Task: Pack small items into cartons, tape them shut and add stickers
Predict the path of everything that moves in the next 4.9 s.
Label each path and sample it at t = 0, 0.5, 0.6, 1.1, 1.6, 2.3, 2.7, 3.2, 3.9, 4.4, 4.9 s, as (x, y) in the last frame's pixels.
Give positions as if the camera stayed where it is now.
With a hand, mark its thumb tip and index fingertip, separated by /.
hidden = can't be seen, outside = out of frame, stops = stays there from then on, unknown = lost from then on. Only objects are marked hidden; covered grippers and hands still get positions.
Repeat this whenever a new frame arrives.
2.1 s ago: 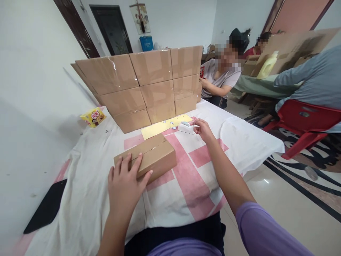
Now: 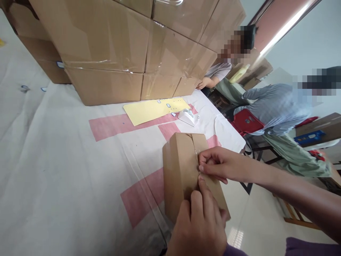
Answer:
small brown carton: (189, 174) (189, 174) (190, 174) (190, 175) (191, 174) (196, 176) (199, 176) (201, 174) (201, 170) (210, 165) (208, 164)
left hand: (218, 205)/(208, 189) (217, 202)/(208, 188) (218, 201)/(207, 188) (219, 203)/(206, 190) (219, 201)/(206, 188) (220, 207)/(207, 190) (236, 228)/(211, 191) (214, 193)/(208, 193) (210, 189)/(206, 192) (206, 185)/(206, 188) (205, 185)/(205, 189)
right hand: (197, 171)/(208, 175) (197, 172)/(210, 173) (196, 173)/(209, 173) (194, 175)/(206, 174) (194, 172)/(209, 172) (211, 170)/(229, 164) (212, 172)/(224, 166) (181, 112)/(182, 112) (182, 114)/(180, 120) (192, 131)/(191, 135) (193, 135)/(191, 139)

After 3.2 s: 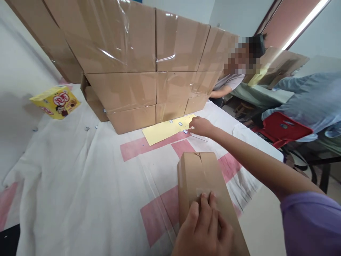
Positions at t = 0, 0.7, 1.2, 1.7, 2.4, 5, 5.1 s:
small brown carton: (205, 196) (204, 191) (220, 184) (217, 185) (215, 184) (236, 112) (233, 110)
left hand: (225, 219)/(217, 218) (219, 214)/(215, 217) (214, 208)/(214, 212) (213, 208)/(214, 213) (212, 205)/(219, 210) unknown
right hand: (190, 130)/(192, 129) (190, 133)/(190, 138) (201, 149)/(201, 152) (201, 153)/(200, 157) (197, 153)/(209, 151) (217, 126)/(231, 126) (213, 121)/(228, 123)

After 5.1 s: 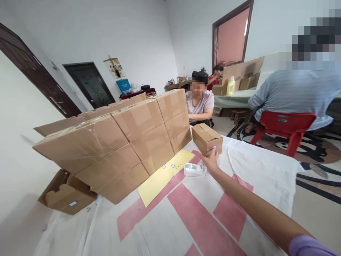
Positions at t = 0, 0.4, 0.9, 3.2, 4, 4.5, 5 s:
small brown carton: (207, 140) (200, 139) (190, 138) hidden hidden hidden hidden
small brown carton: (68, 193) (68, 193) (68, 193) hidden outside outside outside
yellow snack box: (46, 202) (46, 202) (46, 202) hidden (76, 242) outside (157, 253)

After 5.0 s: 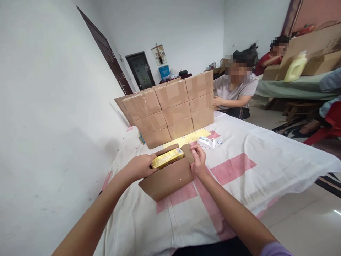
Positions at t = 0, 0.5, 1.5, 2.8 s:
yellow snack box: (167, 158) (166, 165) (166, 165) hidden
right hand: (193, 150)/(191, 151) (190, 152)/(187, 148) (178, 160)/(174, 159) (206, 135)/(209, 138)

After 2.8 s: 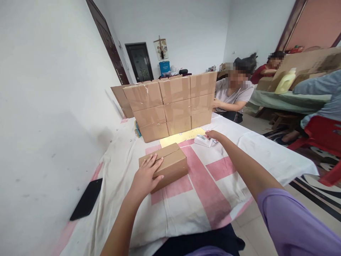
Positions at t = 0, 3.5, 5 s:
right hand: (204, 134)/(206, 137) (209, 126)/(210, 125) (202, 139)/(205, 137)

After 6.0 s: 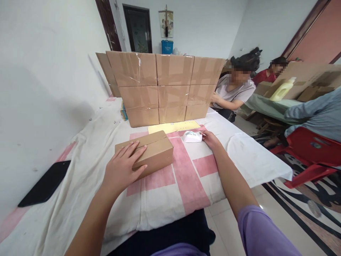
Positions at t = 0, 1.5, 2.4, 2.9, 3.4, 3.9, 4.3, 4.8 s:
strip of clear tape: hidden hidden hidden hidden hidden hidden (197, 126) (148, 139)
right hand: (200, 132)/(201, 132) (202, 132)/(203, 131) (203, 132)/(204, 130) (201, 133)/(206, 133) (199, 132)/(204, 133) (203, 129)/(202, 129) (193, 119)/(202, 124) (144, 142)/(154, 144)

